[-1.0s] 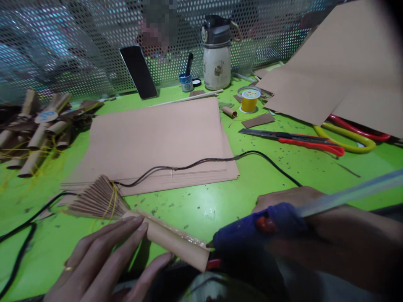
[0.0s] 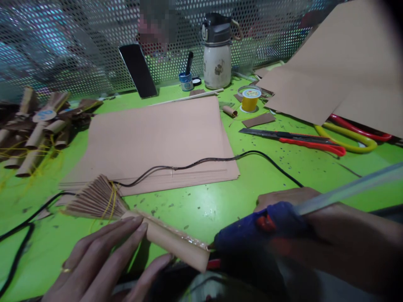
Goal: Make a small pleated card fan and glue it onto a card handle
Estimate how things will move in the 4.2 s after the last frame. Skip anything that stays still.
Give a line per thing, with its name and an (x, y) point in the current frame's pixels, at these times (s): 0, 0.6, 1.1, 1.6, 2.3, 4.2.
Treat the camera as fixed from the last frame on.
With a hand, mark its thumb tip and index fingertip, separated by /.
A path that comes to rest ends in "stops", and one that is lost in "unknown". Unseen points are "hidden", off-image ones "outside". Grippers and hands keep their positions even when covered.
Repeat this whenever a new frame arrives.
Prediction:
blue hot glue gun: (261, 230) (240, 222) (262, 226) (217, 213) (168, 212) (117, 193)
left hand: (151, 246)/(148, 223) (151, 248)/(148, 224) (149, 252)/(146, 227) (151, 248)/(147, 227) (158, 247)/(148, 235) unknown
right hand: (270, 252)/(280, 256) (243, 243)/(218, 241) (267, 244)/(275, 255) (221, 228)/(228, 235) (203, 216)/(201, 222) (161, 202)/(162, 208)

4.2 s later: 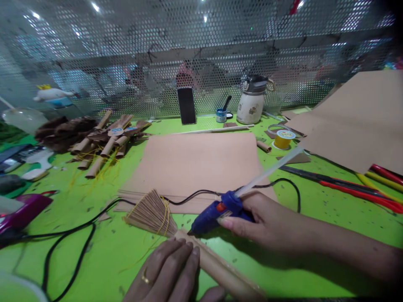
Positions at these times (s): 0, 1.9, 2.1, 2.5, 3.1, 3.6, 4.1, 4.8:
pleated card fan with rolled card handle: hidden (194, 245) (192, 243) (191, 246) (188, 250) (188, 249) (190, 247) (199, 242)
blue hot glue gun: (222, 211) (283, 256) (298, 201) (239, 140) (220, 134) (222, 138) stops
right hand: (219, 224)/(214, 230) (286, 273)/(279, 277) (290, 212)/(293, 234) (236, 144)/(232, 138) (224, 145)/(222, 137) outside/(228, 281) (255, 293)/(233, 265) (258, 274)/(243, 265)

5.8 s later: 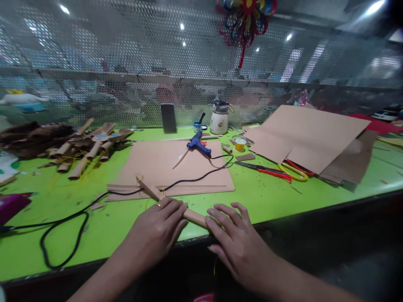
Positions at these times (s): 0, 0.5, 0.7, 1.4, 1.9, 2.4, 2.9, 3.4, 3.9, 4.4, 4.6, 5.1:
pleated card fan with rolled card handle: (179, 211) (179, 210) (178, 211) (177, 212) (177, 212) (176, 213) (178, 210) (178, 210) (179, 209) (181, 198) (179, 194) (179, 186)
left hand: (186, 217)/(189, 208) (185, 218)/(189, 211) (183, 216)/(188, 215) (181, 215)/(187, 217) (182, 215)/(187, 216) (181, 216)/(186, 218) (183, 214)/(188, 215) (181, 214)/(184, 218) (181, 213)/(184, 215) (184, 200)/(186, 204) (182, 196)/(185, 202) (183, 188)/(191, 189)
right hand: (211, 244)/(203, 222) (208, 251)/(201, 228) (209, 248)/(201, 229) (214, 238)/(202, 230) (211, 238)/(201, 231) (212, 231)/(201, 235) (206, 218)/(201, 224) (210, 220)/(202, 226) (207, 219)/(200, 223) (208, 207)/(205, 213) (206, 203)/(202, 207) (199, 194)/(202, 195)

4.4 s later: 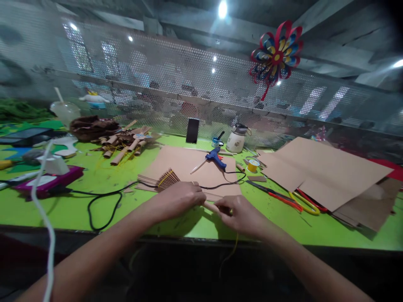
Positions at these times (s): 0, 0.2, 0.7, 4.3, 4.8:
pleated card fan with rolled card handle: (196, 199) (196, 195) (199, 187) (175, 154) (172, 154)
left hand: (199, 201)/(199, 206) (199, 197)/(199, 204) (202, 189)/(207, 193) (178, 153)/(184, 157) unknown
right hand: (220, 214)/(216, 218) (219, 208)/(214, 212) (216, 198)/(216, 201) (202, 234)/(196, 226) (277, 198)/(275, 195)

